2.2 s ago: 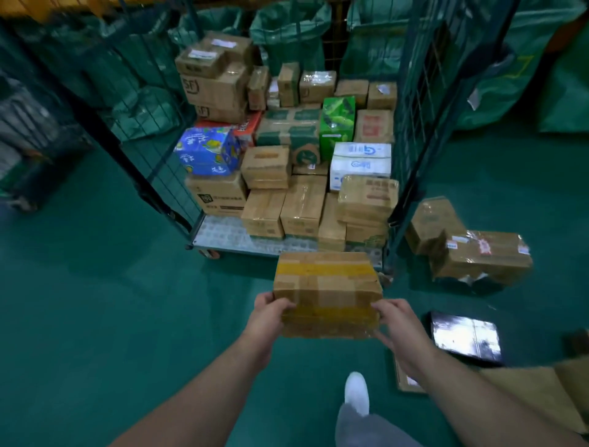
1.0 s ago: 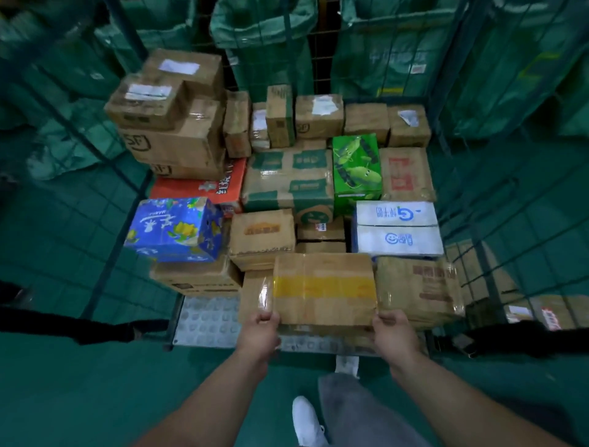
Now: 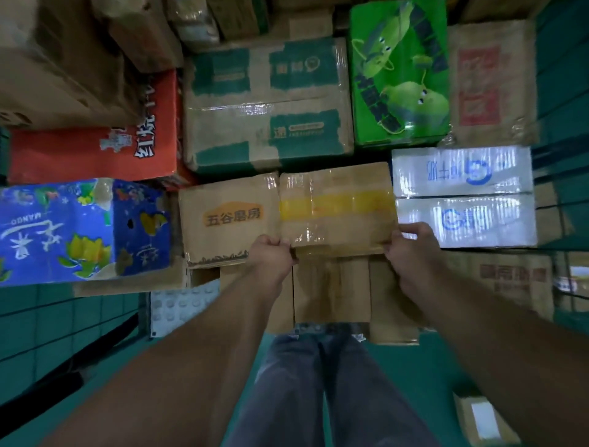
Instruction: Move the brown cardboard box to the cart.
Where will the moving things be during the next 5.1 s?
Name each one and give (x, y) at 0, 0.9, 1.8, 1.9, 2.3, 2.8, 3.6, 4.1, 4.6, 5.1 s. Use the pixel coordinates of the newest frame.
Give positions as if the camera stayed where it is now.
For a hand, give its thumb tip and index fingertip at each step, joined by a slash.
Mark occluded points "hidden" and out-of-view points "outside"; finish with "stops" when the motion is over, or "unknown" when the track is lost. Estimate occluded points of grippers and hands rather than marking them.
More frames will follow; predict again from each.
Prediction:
left hand: (285, 240)/(285, 245) (312, 308)/(311, 315) outside outside outside outside outside outside outside outside
right hand: (390, 231)/(394, 228) (346, 358)/(341, 360) outside outside outside outside outside outside outside outside

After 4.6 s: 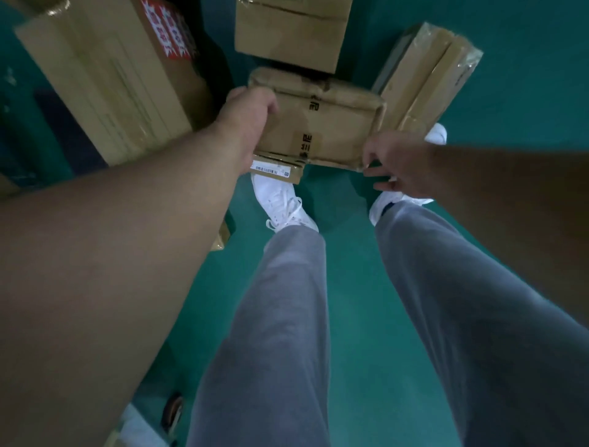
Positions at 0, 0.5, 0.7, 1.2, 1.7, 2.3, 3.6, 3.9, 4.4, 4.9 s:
brown cardboard box with black-logo tape: (315, 120) (356, 193) (435, 328) hidden outside outside outside outside outside outside
left hand: (280, 115)/(272, 110) (195, 308)/(225, 324) unknown
right hand: (367, 163)/(364, 160) outside unknown

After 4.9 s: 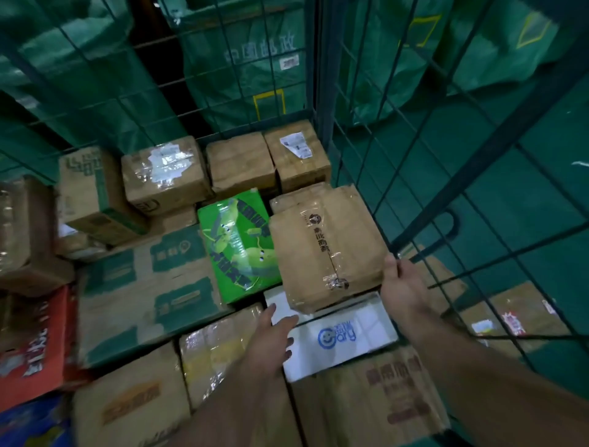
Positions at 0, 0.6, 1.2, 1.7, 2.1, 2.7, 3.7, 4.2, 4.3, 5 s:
brown cardboard box with black-logo tape: (330, 247) (328, 233) (317, 203) stops
left hand: (296, 316)/(279, 305) (307, 279)/(317, 274) (288, 318)/(297, 320) outside outside outside outside outside outside outside
right hand: (394, 254)/(388, 268) (357, 243)/(350, 264) (336, 233)/(332, 249) outside outside unknown

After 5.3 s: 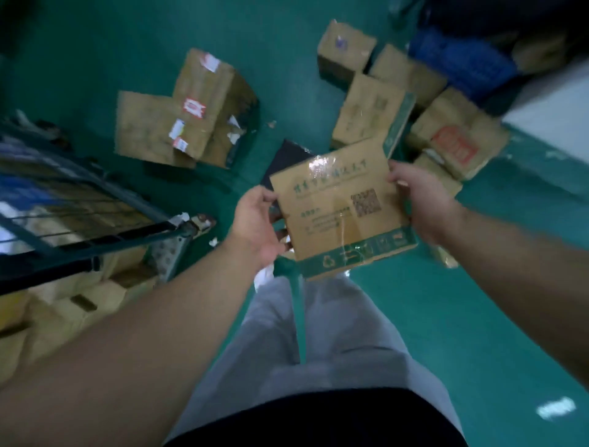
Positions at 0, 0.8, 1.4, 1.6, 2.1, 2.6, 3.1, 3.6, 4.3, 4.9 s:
brown cardboard box with green print and red sticker: (341, 208) (168, 437) outside outside outside outside outside outside outside outside
left hand: (279, 198)/(287, 202) outside outside outside outside outside outside outside outside outside
right hand: (386, 177)/(372, 173) outside outside outside outside outside outside outside outside (35, 442)/(43, 436)

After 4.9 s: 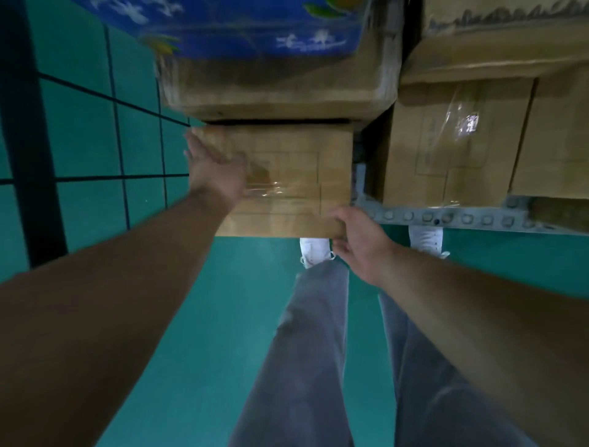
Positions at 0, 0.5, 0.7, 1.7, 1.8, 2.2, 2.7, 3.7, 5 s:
left hand: (239, 153)/(194, 137) (298, 264)/(304, 275) (346, 308)/(339, 324) unknown
right hand: (327, 213)/(324, 211) (390, 258)/(387, 261) (506, 293)/(488, 296) unknown

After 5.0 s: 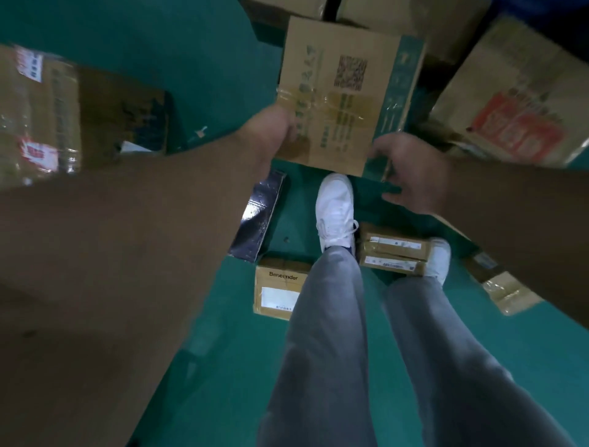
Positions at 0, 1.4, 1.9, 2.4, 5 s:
brown cardboard box with green print and QR code: (346, 97) outside outside outside outside

